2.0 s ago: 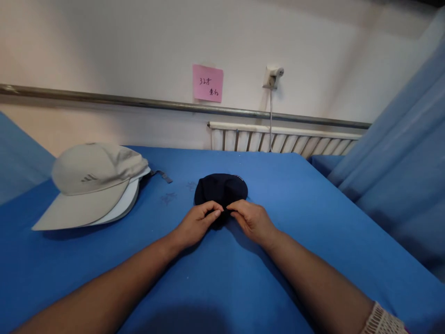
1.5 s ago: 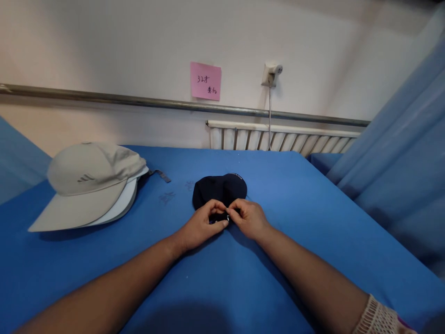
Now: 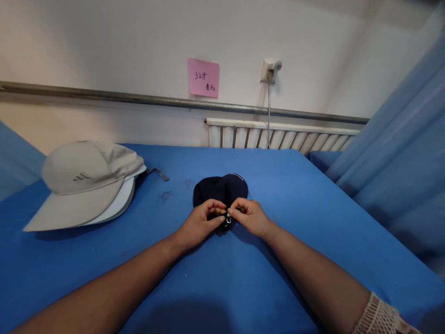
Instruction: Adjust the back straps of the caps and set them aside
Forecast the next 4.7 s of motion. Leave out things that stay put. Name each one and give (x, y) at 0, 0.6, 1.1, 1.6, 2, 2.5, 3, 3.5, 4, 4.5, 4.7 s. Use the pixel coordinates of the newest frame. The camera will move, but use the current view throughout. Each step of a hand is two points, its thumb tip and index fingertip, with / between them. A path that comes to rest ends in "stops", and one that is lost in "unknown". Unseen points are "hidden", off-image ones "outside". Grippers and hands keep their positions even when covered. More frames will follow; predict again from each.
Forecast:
left hand: (228, 218)/(225, 210) (226, 216)/(221, 208) (224, 214)/(221, 207) (224, 222)/(228, 212) (226, 215)/(224, 210) (223, 209)/(219, 205) (222, 213)/(219, 210) (223, 211)/(224, 213) (224, 213)/(224, 209) (218, 219)/(223, 221) (219, 219)/(222, 222)
right hand: (229, 211)/(232, 216) (231, 209)/(234, 204) (231, 214)/(228, 215) (235, 211)/(237, 215) (231, 211)/(237, 216) (232, 213)/(231, 209) (233, 209)/(231, 209) (238, 214)/(234, 215) (235, 217)/(228, 208) (234, 218)/(232, 219) (236, 214)/(233, 214)

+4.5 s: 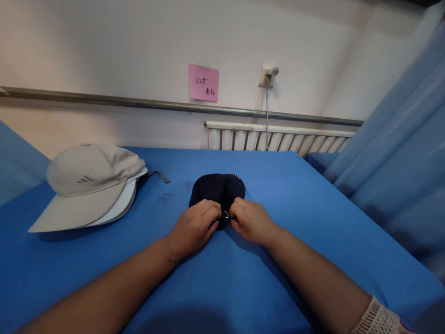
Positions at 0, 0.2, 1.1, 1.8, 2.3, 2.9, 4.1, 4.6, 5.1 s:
dark navy baseball cap: (217, 191) (218, 190) (218, 190) (219, 190) (221, 201) (222, 204) (223, 204) (220, 209) (220, 214)
left hand: (218, 219)/(223, 221) (219, 219)/(222, 222) (221, 219)/(225, 216) (211, 213)/(215, 217) (219, 232)/(216, 229) (206, 219)/(206, 213) (207, 212)/(204, 207) (200, 198)/(196, 204) (209, 207)/(212, 199)
right hand: (234, 218)/(232, 220) (236, 214)/(233, 214) (237, 214)/(230, 210) (242, 214)/(235, 206) (246, 223)/(233, 218) (235, 218)/(234, 213) (243, 204)/(243, 207) (236, 204)/(241, 209) (229, 216)/(234, 221)

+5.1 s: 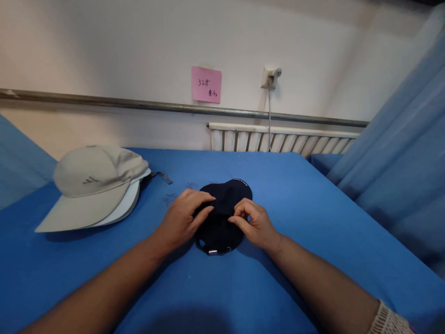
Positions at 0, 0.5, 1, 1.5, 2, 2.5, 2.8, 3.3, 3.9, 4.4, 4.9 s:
dark navy baseball cap: (222, 215) (216, 220) (215, 222) (214, 221) (206, 225) (198, 230) (195, 231) (207, 229) (209, 221) (198, 217) (192, 220)
left hand: (212, 209)/(215, 201) (209, 205)/(208, 202) (205, 203)/(205, 196) (190, 214)/(184, 222) (182, 230)/(180, 233) (170, 231)/(169, 232) (179, 220)/(179, 219) (198, 220)/(208, 212) (187, 204)/(191, 200) (156, 210)/(156, 204) (156, 219)/(154, 218)
right hand: (232, 218)/(237, 223) (223, 235)/(235, 234) (227, 231)/(232, 240) (226, 234)/(227, 241) (227, 234)/(225, 229) (232, 228)/(233, 232) (230, 232)/(229, 237) (239, 211)/(238, 217) (242, 203)/(242, 207) (241, 206)/(240, 209) (240, 208)/(238, 209)

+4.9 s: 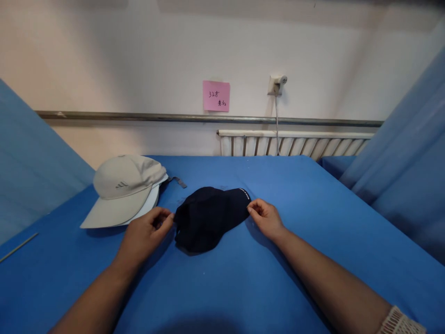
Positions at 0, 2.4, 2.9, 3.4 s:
dark navy baseball cap: (207, 217) (298, 151) (295, 150) (299, 153)
left hand: (176, 217)/(173, 217) (249, 216)/(248, 221) (248, 216)/(247, 222) (246, 219)/(247, 223)
right hand: (250, 209)/(248, 211) (313, 165)/(310, 167) (306, 165)/(304, 167) unknown

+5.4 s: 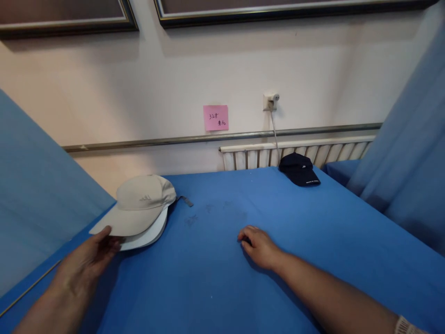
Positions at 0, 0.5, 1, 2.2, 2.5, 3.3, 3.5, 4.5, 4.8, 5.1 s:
beige baseball cap: (139, 203) (228, 223) (243, 208) (231, 202) stops
left hand: (112, 230)/(105, 227) (208, 197)/(206, 198) (226, 176)/(225, 177) (233, 241)/(242, 235) (232, 233)/(239, 228) (235, 236)/(242, 234) (236, 238)/(244, 234) (241, 234)/(243, 234) stops
right hand: (245, 244)/(239, 242) (286, 197)/(284, 193) (268, 201)/(264, 205) (255, 233)/(246, 227) (253, 233)/(247, 227) (251, 232)/(251, 227) (253, 231)/(250, 228) (250, 225)/(251, 226) (248, 226)/(249, 227) (246, 228)/(248, 227)

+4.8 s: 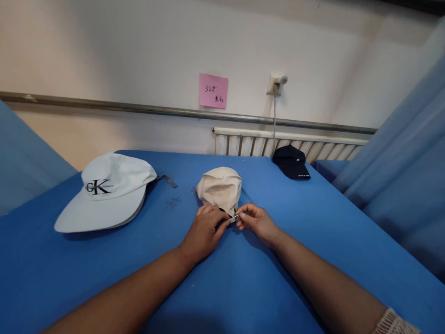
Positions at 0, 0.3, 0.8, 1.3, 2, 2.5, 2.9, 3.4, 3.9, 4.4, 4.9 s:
beige baseball cap: (220, 189) (220, 189) (220, 188) (220, 189) (220, 189) (218, 189) (217, 189) (222, 188) (223, 186) (223, 200) (221, 195)
left hand: (229, 222)/(230, 224) (229, 222)/(229, 224) (227, 222)/(228, 219) (227, 222)/(227, 221) (229, 224)/(229, 221) (229, 224)/(231, 221) (226, 220)/(227, 217) (221, 217)/(223, 204) (212, 202)/(217, 201) (198, 211)/(195, 205) (232, 234)/(234, 222)
right hand: (238, 214)/(237, 215) (236, 216)/(236, 216) (237, 215)/(237, 214) (239, 213)/(237, 215) (238, 215)/(239, 216) (237, 212)/(238, 216) (246, 203)/(247, 209) (240, 208)/(239, 209) (247, 205)/(245, 207) (237, 213)/(239, 216) (234, 223)/(233, 227)

